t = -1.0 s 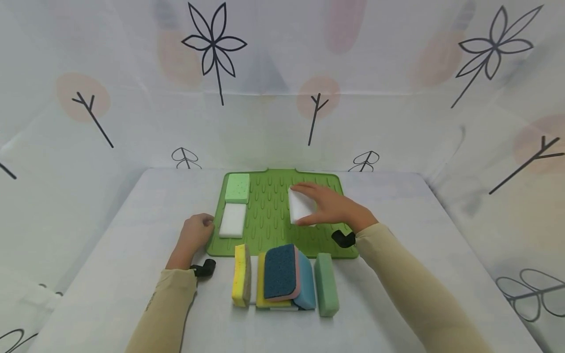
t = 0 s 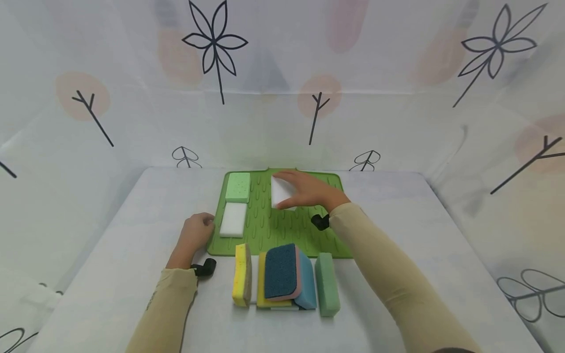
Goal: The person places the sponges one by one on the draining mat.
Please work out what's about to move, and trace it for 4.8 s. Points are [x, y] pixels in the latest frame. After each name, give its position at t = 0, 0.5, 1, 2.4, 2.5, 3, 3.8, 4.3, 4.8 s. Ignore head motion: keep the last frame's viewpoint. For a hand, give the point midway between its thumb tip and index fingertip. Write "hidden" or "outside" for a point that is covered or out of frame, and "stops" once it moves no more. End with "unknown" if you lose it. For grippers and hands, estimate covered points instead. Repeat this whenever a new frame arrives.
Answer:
white sponge: [282, 192] [275, 188] [270, 185] [260, 187] stops
right hand: [282, 191] [274, 186] [270, 184] [261, 186] [261, 186] [261, 187] [262, 186] [266, 179] unknown

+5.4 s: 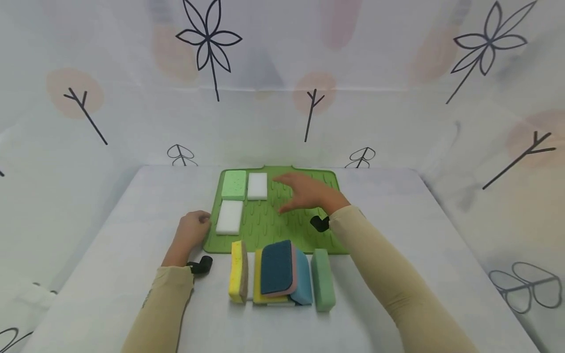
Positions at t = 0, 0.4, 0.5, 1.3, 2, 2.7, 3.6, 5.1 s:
sage green sponge: [323, 279] [323, 279] [323, 279] [323, 279] [323, 279] [320, 278] [321, 268] hidden
right hand: [283, 195] [296, 205] [300, 209] [321, 251] [335, 273] [331, 277] [329, 265] unknown

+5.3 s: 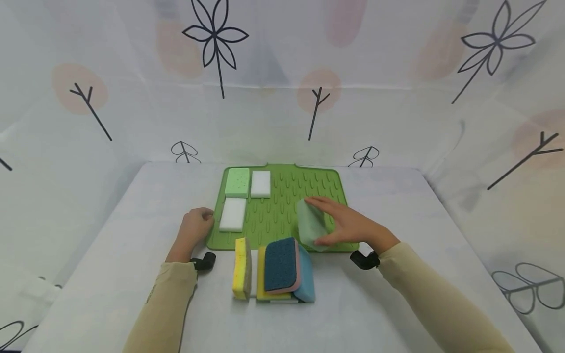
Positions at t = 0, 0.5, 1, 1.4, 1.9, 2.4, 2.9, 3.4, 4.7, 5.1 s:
sage green sponge: [312, 225] [302, 216] [290, 209] [281, 207] [270, 207] [264, 208] [261, 209] [259, 211] stops
right hand: [317, 221] [307, 212] [294, 206] [285, 204] [273, 204] [266, 206] [263, 208] [260, 210] unknown

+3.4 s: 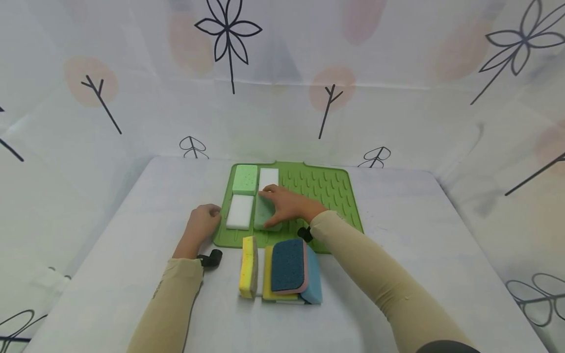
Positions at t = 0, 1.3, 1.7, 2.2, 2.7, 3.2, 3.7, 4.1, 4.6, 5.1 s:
pink sponge with dark blue scouring pad: [289, 266] [289, 266] [289, 266] [289, 266] [289, 266] [289, 266] [288, 269] [288, 267] [286, 260] [284, 244]

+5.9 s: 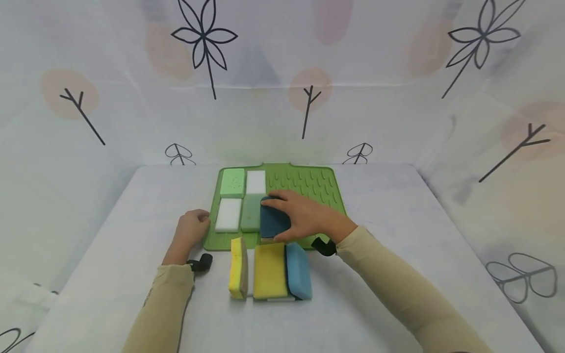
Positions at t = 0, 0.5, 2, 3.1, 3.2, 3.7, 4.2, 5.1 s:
pink sponge with dark blue scouring pad: [275, 219] [278, 204] [278, 182] stops
right hand: [275, 222] [278, 205] [283, 180] [281, 180] [280, 180] [278, 180] [278, 180] [293, 193]

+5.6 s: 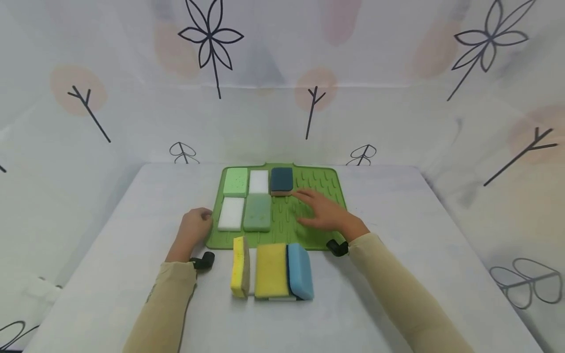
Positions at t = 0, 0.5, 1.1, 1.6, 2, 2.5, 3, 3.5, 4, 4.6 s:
light blue sponge: [300, 272] [300, 272] [300, 272] [299, 270] [298, 269] [301, 265] [304, 257] [304, 246] [303, 236] [300, 227]
right hand: [303, 207] [308, 225] [312, 255] [310, 268] [307, 269] [308, 265] [309, 258] [310, 247] [308, 236] [304, 225]

